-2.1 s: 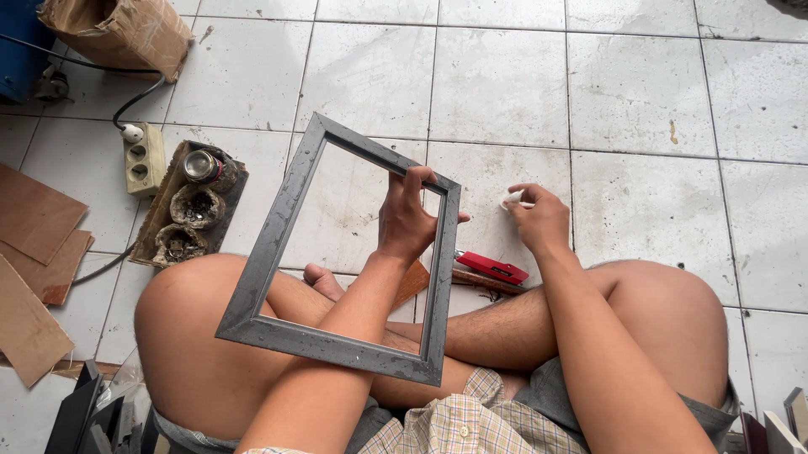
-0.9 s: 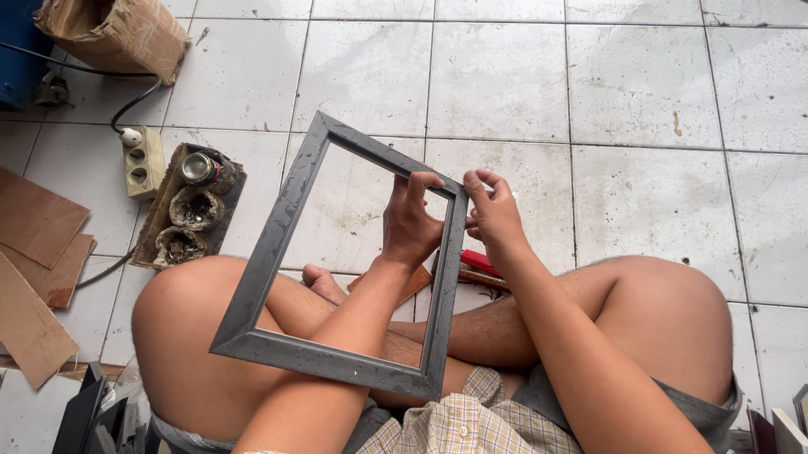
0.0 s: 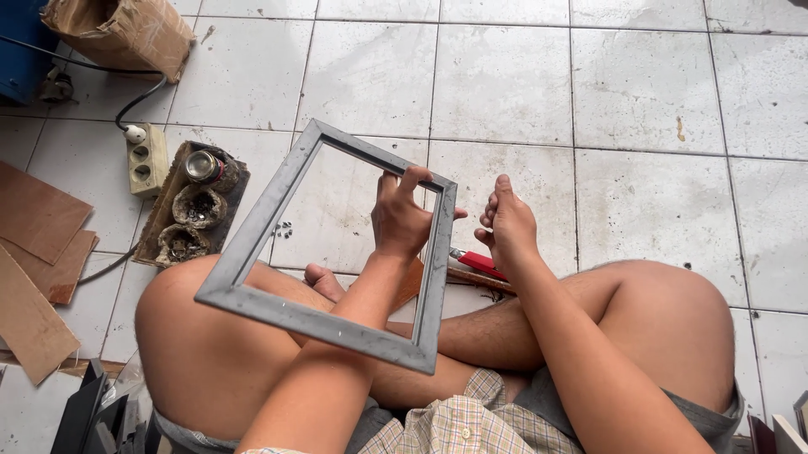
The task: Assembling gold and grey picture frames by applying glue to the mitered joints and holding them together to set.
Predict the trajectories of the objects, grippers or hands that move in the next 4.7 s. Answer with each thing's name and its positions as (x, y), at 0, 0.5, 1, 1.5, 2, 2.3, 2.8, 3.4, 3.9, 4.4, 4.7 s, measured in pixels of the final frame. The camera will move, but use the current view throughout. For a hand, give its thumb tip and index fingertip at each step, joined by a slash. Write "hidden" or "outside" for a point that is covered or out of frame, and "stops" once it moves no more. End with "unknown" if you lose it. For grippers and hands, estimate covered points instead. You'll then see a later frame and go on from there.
gold and grey picture frame: (341, 242) (328, 186) (325, 177) (330, 149) (351, 131) (383, 108) (354, 137) (482, 77) (412, 80) (368, 83) (369, 84)
small reddish-brown plywood piece: (407, 284) (407, 284) (407, 284) (407, 284) (407, 284) (407, 284) (407, 284) (407, 284) (407, 284) (403, 230) (402, 209)
left hand: (468, 211)/(427, 183) (454, 204)/(411, 181) (452, 213)/(413, 187) (444, 217)/(412, 194) (448, 217)/(414, 194) (447, 221)/(416, 193) (447, 221)/(416, 198) (457, 188)/(414, 165) (384, 158)/(382, 159) (362, 155)/(362, 155) (360, 156)/(361, 155)
right hand: (508, 175)/(495, 206) (471, 190)/(467, 206) (471, 194)/(487, 190) (479, 186)/(498, 195) (483, 189)/(504, 194) (476, 195)/(501, 193) (440, 226)/(441, 186) (484, 172)/(469, 154) (404, 238)/(405, 219) (390, 223)/(387, 217) (439, 191)/(432, 182)

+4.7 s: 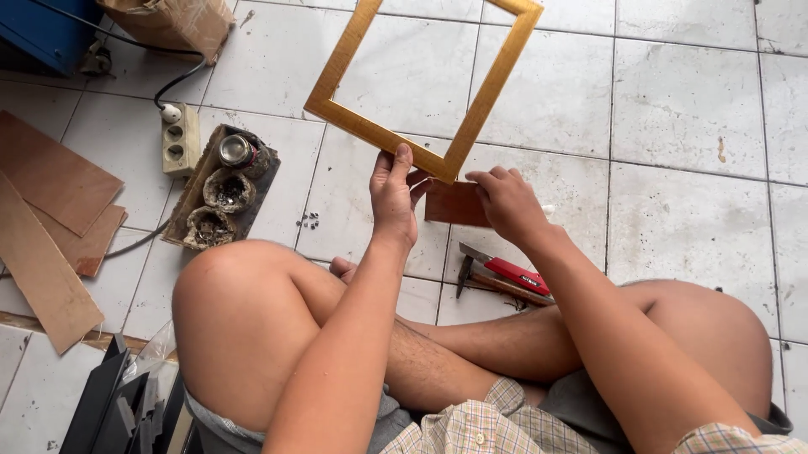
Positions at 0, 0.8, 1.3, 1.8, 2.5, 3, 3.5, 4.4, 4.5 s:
gold and grey picture frame: (422, 71) (421, 79) (430, 101) (431, 107) (437, 107) (438, 104) (457, 60) (424, 104) (425, 104)
small white glue bottle: (547, 209) (547, 209) (547, 209) (547, 209) (563, 217) (538, 233) stops
small reddish-brown plywood piece: (457, 204) (459, 206) (475, 196) (476, 192) stops
left hand: (406, 145)/(405, 145) (401, 151)/(400, 152) (416, 161)/(415, 167) (417, 164)/(415, 169) (421, 164)/(418, 168) (420, 162)/(418, 164) (431, 148)/(424, 139) (417, 163)/(412, 167) (419, 163)/(414, 167)
right hand: (479, 188)/(471, 177) (493, 205)/(477, 177) (456, 224)/(458, 191) (437, 237)/(450, 195) (458, 197)/(479, 164) (531, 166)/(554, 141) (530, 160)/(527, 184) (498, 177)/(526, 160) (495, 176)/(525, 150)

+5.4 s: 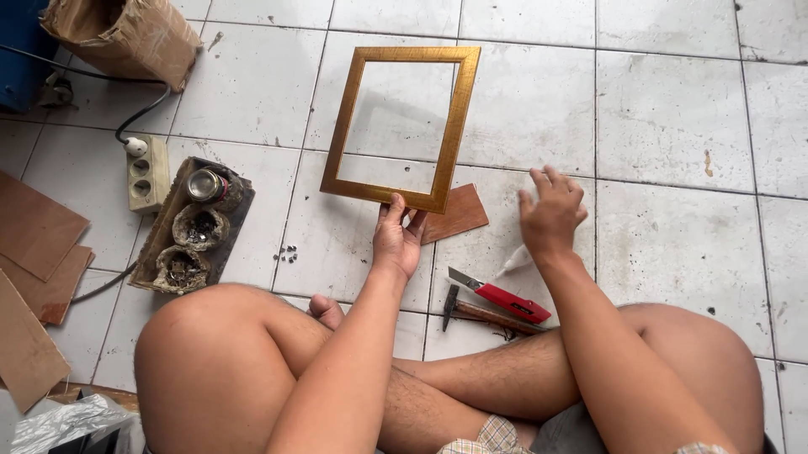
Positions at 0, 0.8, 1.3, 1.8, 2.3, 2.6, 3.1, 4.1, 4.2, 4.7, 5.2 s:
gold and grey picture frame: (400, 126) (387, 122) (389, 123) (390, 122) (404, 106) (417, 95) (517, 49) (463, 127) (461, 127) (449, 133) (449, 133)
left hand: (397, 192)/(393, 192) (385, 187)/(384, 189) (389, 189)/(386, 192) (390, 191)/(387, 191) (400, 199)/(392, 188) (433, 206)/(415, 185) (508, 177)/(481, 145) (455, 260)/(450, 223) (456, 260)/(450, 223) (391, 205)/(391, 215) (128, 196)/(160, 193)
right hand: (522, 192)/(531, 172) (447, 235)/(444, 205) (441, 226)/(445, 202) (521, 195)/(526, 225) (542, 251)/(542, 203) (517, 238)/(529, 268) (521, 170)/(504, 162) (494, 184)/(481, 189) (497, 187)/(485, 199) (510, 203)/(501, 211) (330, 258)/(329, 250)

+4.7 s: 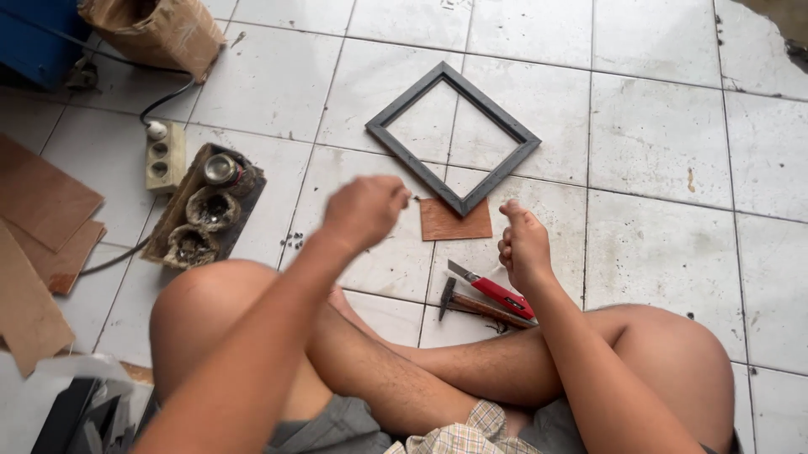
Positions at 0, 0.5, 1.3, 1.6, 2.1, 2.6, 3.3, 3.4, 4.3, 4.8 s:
small white glue bottle: (501, 269) (501, 269) (501, 269) (501, 269) (501, 269) (501, 269) (501, 269) (501, 269) (596, 229) (589, 236)
left hand: (405, 195)/(402, 205) (159, 167)/(192, 166) (265, 125)/(305, 150) (417, 212)/(411, 208) (453, 264)/(459, 234) (475, 271)/(468, 247) (471, 271)/(466, 248) (469, 269)/(463, 248) (454, 271)/(446, 257) (447, 260)/(438, 251)
right hand: (512, 202)/(504, 211) (339, 246)/(338, 239) (376, 237)/(380, 229) (456, 220)/(463, 205) (491, 201)/(489, 193) (472, 210)/(470, 206) (488, 204)/(490, 189) (510, 235)/(505, 213) (598, 230)/(602, 218) (524, 261)/(533, 248)

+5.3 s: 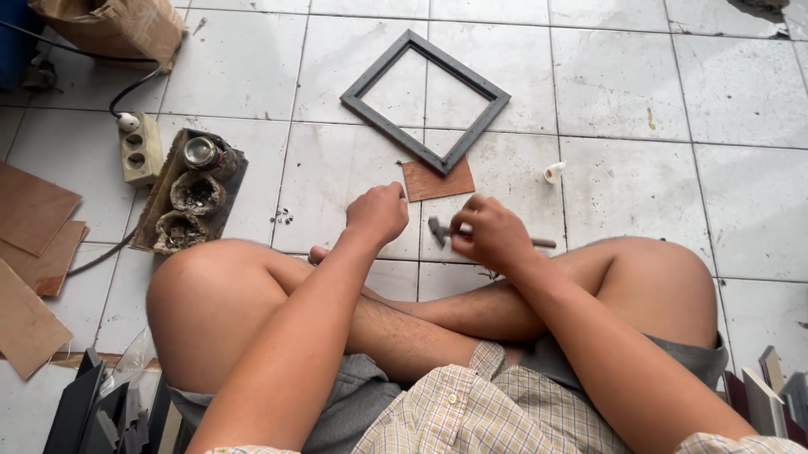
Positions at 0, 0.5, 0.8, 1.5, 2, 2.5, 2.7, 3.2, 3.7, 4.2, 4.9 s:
small wooden-handled hammer: (486, 237) (487, 176) (466, 169) (463, 160) (457, 175) (463, 154) (458, 167) (459, 169) (502, 206) (488, 201) (458, 199)
left hand: (398, 201)/(397, 203) (437, 209)/(425, 196) (458, 202)/(436, 198) (455, 216)/(434, 219) (455, 215)/(436, 215) (456, 213)/(437, 217) (456, 214)/(436, 217) (453, 217)/(436, 218) (376, 158)/(377, 169) (265, 132)/(281, 166) (160, 122)/(197, 132)
right hand: (456, 237)/(459, 231) (489, 188)/(482, 165) (473, 178)/(464, 148) (470, 177)/(458, 145) (466, 187)/(450, 160) (469, 175)/(462, 140) (467, 184)/(453, 154) (469, 184)/(455, 154) (500, 219)/(490, 195) (502, 226)/(501, 195) (292, 225)/(293, 223)

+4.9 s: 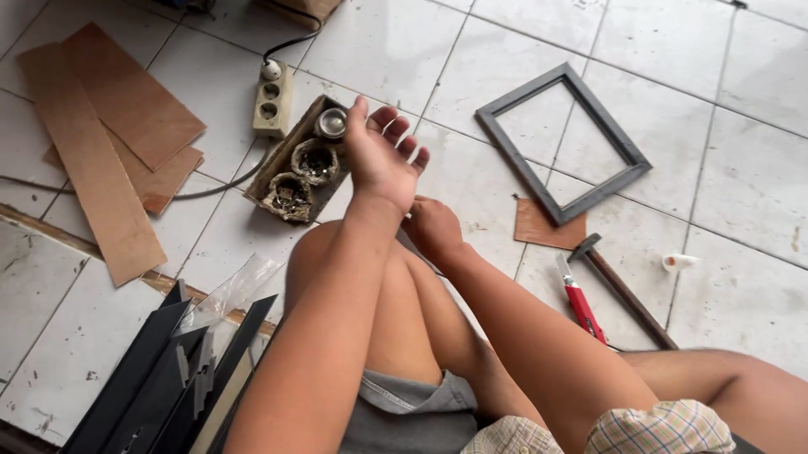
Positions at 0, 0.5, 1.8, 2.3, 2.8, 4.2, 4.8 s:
small wooden-handled hammer: (625, 294) (625, 294) (625, 294) (625, 294) (643, 256) (644, 224) (636, 226)
left hand: (356, 94)/(383, 114) (385, 89)/(414, 107) (555, 280)/(541, 257) (550, 282)/(539, 259) (549, 281)/(538, 261) (553, 295)/(529, 272) (558, 297)/(530, 271)
right hand: (404, 221)/(405, 219) (426, 210)/(431, 209) (564, 225)/(563, 218) (561, 225)/(561, 218) (587, 247)/(601, 233) (594, 242)/(599, 209) (594, 244)/(598, 214)

